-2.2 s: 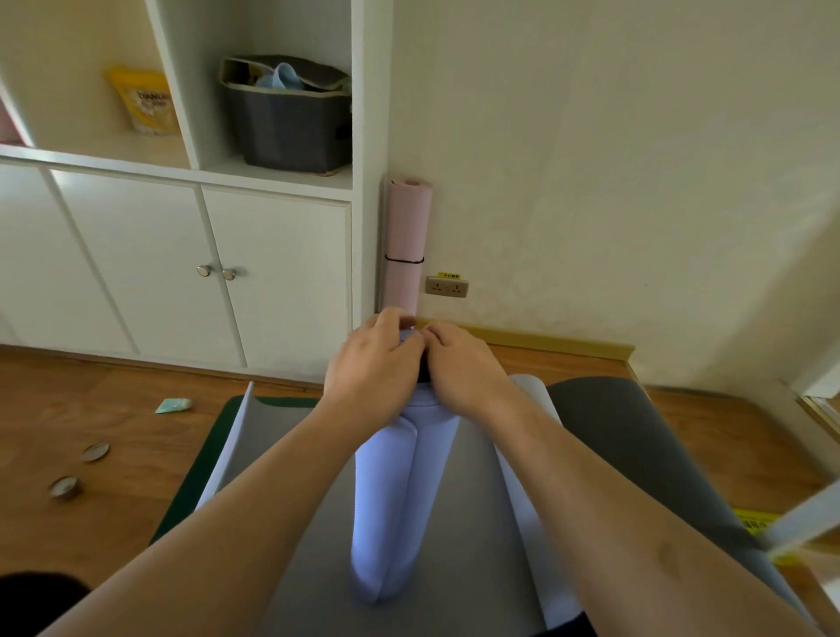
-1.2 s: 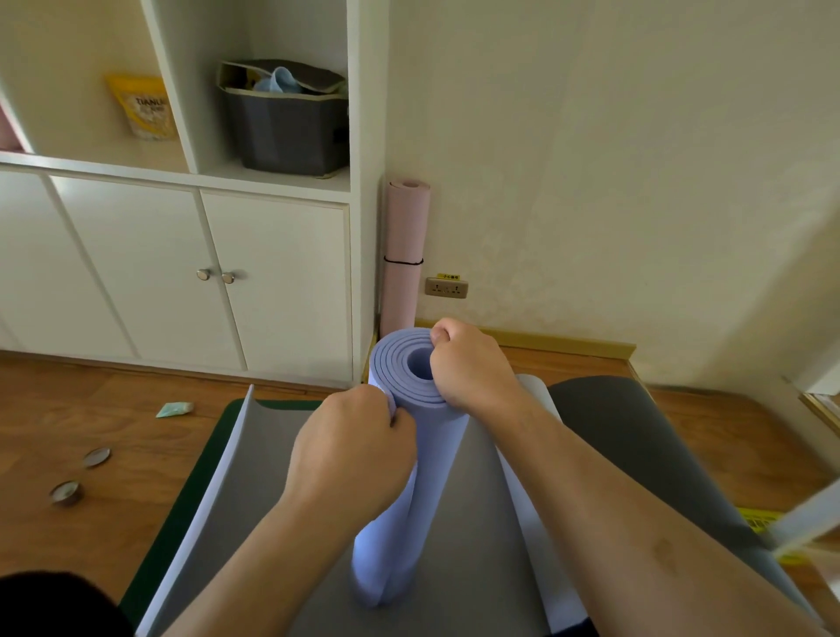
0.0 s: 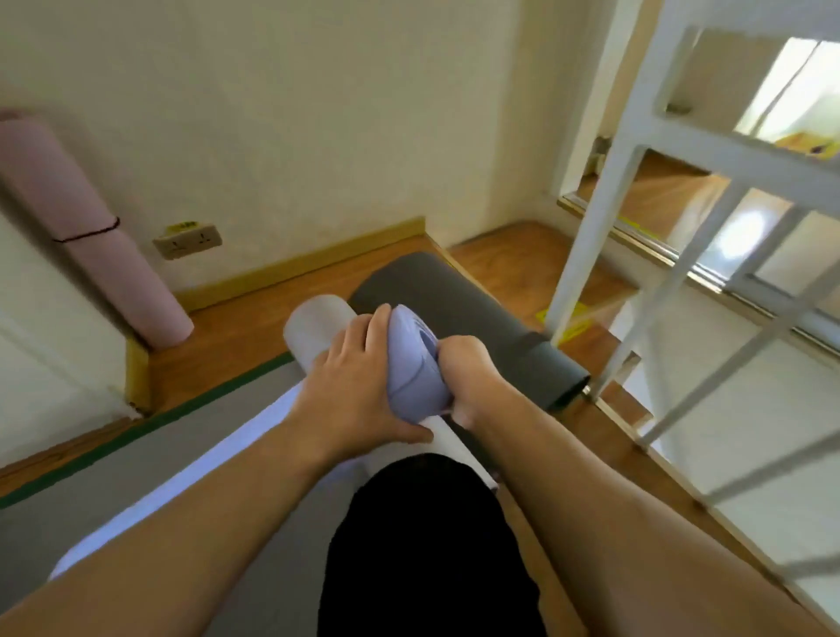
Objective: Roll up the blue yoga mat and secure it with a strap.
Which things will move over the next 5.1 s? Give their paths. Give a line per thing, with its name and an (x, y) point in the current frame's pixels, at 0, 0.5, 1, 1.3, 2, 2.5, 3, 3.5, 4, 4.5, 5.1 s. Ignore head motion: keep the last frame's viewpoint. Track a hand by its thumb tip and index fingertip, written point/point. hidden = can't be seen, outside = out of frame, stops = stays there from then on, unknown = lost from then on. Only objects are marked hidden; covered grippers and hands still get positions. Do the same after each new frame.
blue yoga mat: (249, 440) (426, 441) (449, 442) (452, 430) outside hidden hidden outside outside outside outside
black elastic loop strap: hidden (674, 608) (670, 624) (676, 596) outside hidden hidden outside outside outside outside
left hand: (440, 430)/(395, 307) (524, 508)/(518, 424) (505, 516)/(516, 432) (507, 492)/(503, 399) (74, 450)/outside outside outside outside outside outside outside
right hand: (432, 354)/(417, 363) (523, 473)/(509, 475) outside (691, 590)/(683, 588) outside/(19, 374) outside outside outside outside outside (80, 485)/(75, 512)

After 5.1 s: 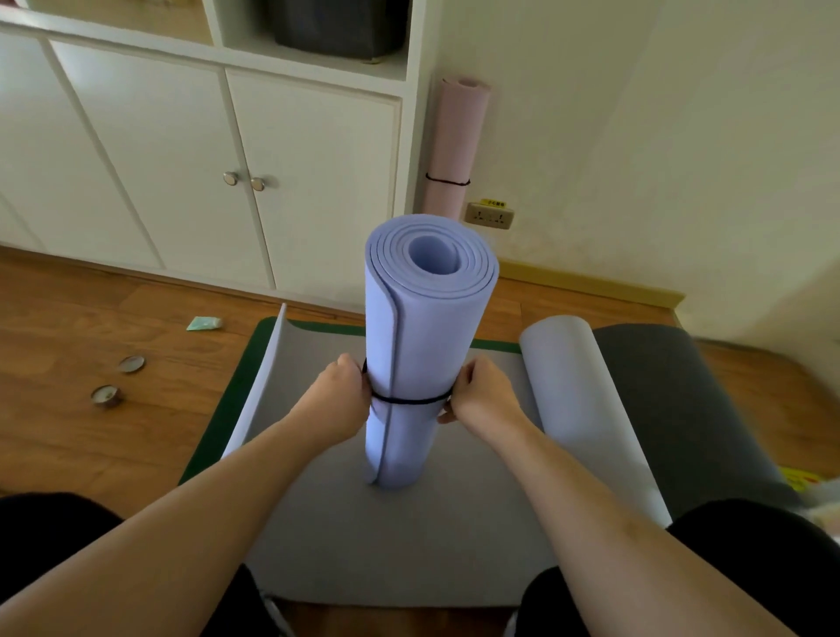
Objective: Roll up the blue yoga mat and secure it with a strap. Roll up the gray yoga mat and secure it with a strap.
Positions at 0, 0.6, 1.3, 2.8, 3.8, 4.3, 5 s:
blue yoga mat: (415, 361) (421, 342) (484, 297) (496, 181) (495, 191) stops
black elastic loop strap: (409, 401) (418, 390) (486, 337) (501, 189) stops
gray yoga mat: (433, 499) (433, 499) (433, 499) (433, 499) (433, 499) (410, 420) (483, 424)
left hand: (358, 383)/(352, 387) (390, 382)/(393, 351) (490, 304)/(467, 239) (500, 172)/(493, 144) (396, 345)/(402, 328) (239, 441)/(236, 443) (440, 457)/(494, 388)
right hand: (467, 371)/(462, 387) (460, 380)/(445, 346) (493, 274)/(547, 198) (512, 165)/(531, 138) (460, 366)/(459, 347) (330, 459)/(326, 444) (494, 451)/(482, 430)

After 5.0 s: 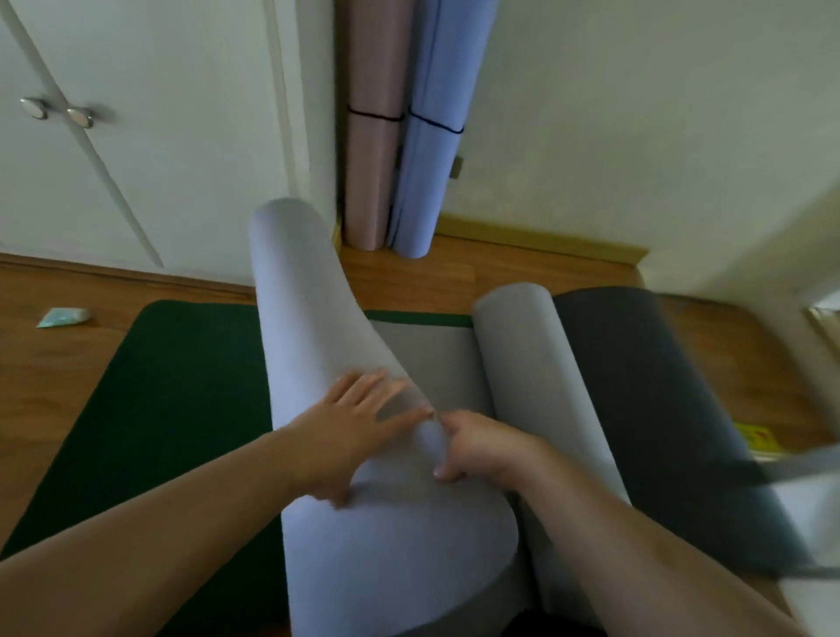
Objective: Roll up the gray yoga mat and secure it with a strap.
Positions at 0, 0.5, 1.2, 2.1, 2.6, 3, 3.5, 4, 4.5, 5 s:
gray yoga mat: (420, 447) (463, 434) hidden hidden hidden hidden hidden hidden hidden hidden
left hand: (360, 503)/(430, 404) (400, 460)/(403, 458) (431, 459)/(457, 430) (205, 517)/(156, 422) (154, 479)/(113, 431) (176, 444)/(104, 406) (139, 437)/(89, 413) (126, 504)/(63, 448) (60, 541)/(1, 511) (43, 451)/(14, 442)
right hand: (432, 485)/(420, 451) (549, 470)/(601, 451) (431, 271)/(465, 120) (420, 461)/(408, 341) (306, 417)/(339, 362) (276, 444)/(314, 362) (252, 413)/(307, 390) (242, 460)/(306, 396) (205, 496)/(296, 440) (233, 408)/(288, 396)

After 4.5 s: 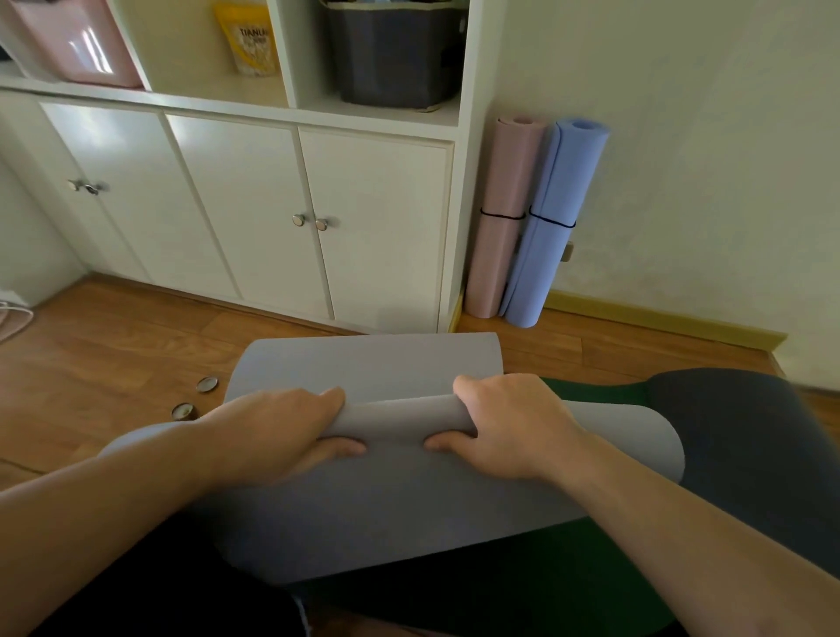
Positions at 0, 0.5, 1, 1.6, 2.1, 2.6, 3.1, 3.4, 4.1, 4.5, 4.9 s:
left hand: (365, 439)/(334, 424) (348, 400)/(332, 395) (361, 429)/(336, 422) (356, 433)/(327, 425) (360, 456)/(320, 436) (353, 457)/(326, 440) (359, 440)/(330, 442) (368, 450)/(349, 425) (372, 451)/(333, 431) (362, 458)/(339, 436) (365, 440)/(343, 433)
right hand: (423, 438)/(470, 419) (435, 394)/(462, 395) (449, 435)/(479, 409) (460, 409)/(490, 394) (468, 436)/(488, 416) (469, 446)/(484, 436) (461, 426)/(474, 418) (470, 442)/(478, 403) (456, 423)/(470, 398) (452, 448)/(472, 430) (454, 432)/(438, 394)

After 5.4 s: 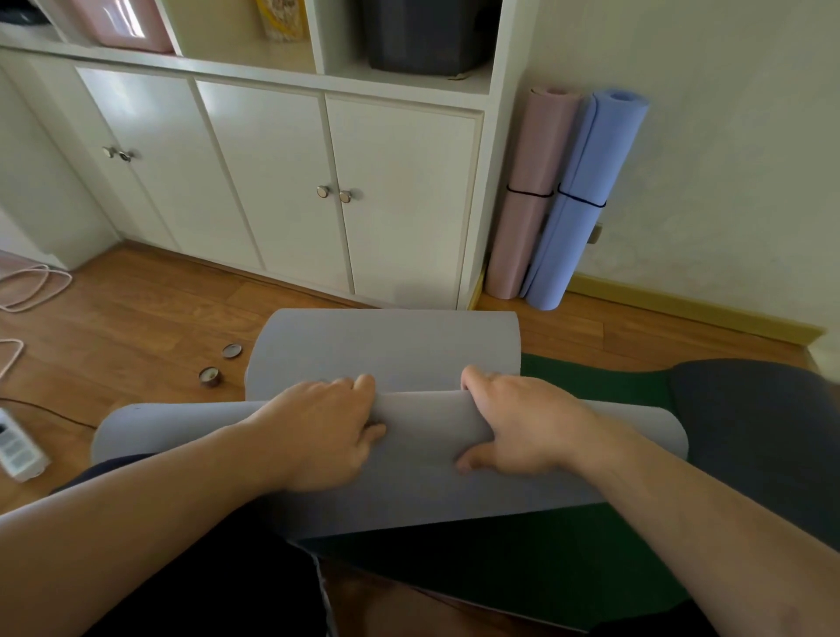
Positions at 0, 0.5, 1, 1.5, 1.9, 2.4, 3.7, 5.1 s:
gray yoga mat: (413, 427) (414, 422) (418, 423) (417, 428) (413, 421) (417, 410) (419, 419) (409, 412)
left hand: (388, 420)/(369, 412) (395, 433)/(365, 419) (397, 427)/(374, 403) (391, 464)/(375, 413) (394, 442)/(378, 408) (383, 418)/(381, 396) (402, 466)/(399, 405) (385, 438)/(385, 403)
right hand: (457, 465)/(470, 409) (458, 434)/(469, 404) (460, 438)/(477, 408) (458, 455)/(471, 414) (453, 442)/(465, 410) (453, 434)/(461, 397) (453, 469)/(463, 413) (439, 456)/(444, 410)

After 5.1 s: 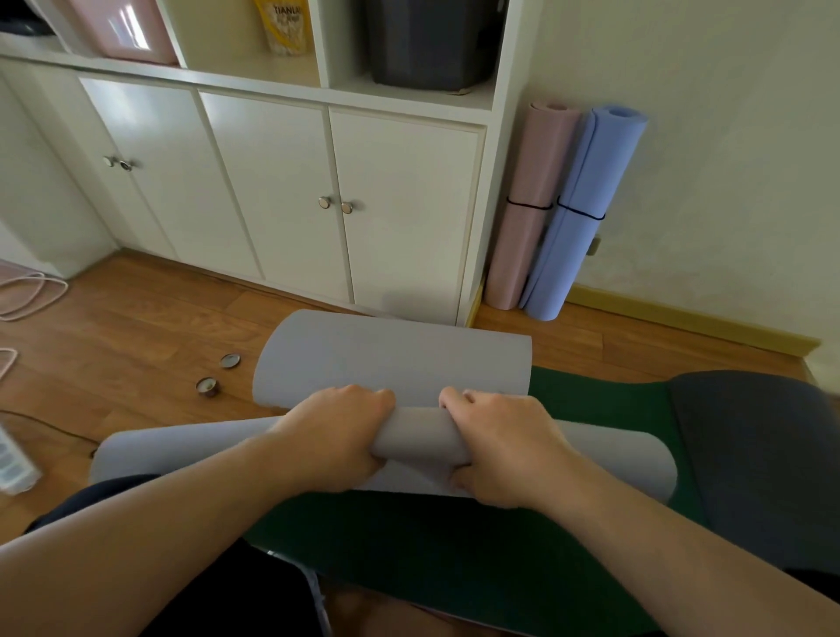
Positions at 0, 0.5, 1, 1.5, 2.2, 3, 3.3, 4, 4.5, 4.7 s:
gray yoga mat: (415, 427) (420, 426) (417, 428) (417, 427) (418, 426) (414, 443) (417, 446) (411, 450) (418, 452) (414, 456)
left hand: (391, 454)/(391, 418) (390, 445)/(394, 404) (395, 465)/(394, 412) (392, 459)/(394, 410) (390, 450)/(394, 415) (386, 483)/(397, 435) (392, 484)/(401, 425) (389, 493)/(399, 439) (401, 484)/(409, 437) (399, 498)/(409, 443)
right hand: (446, 472)/(451, 425) (453, 464)/(455, 435) (466, 467)/(457, 435) (459, 465)/(456, 430) (449, 471)/(449, 422) (447, 485)/(444, 441) (445, 496)/(441, 446) (435, 504)/(428, 433) (434, 508)/(432, 442) (434, 501)/(435, 451)

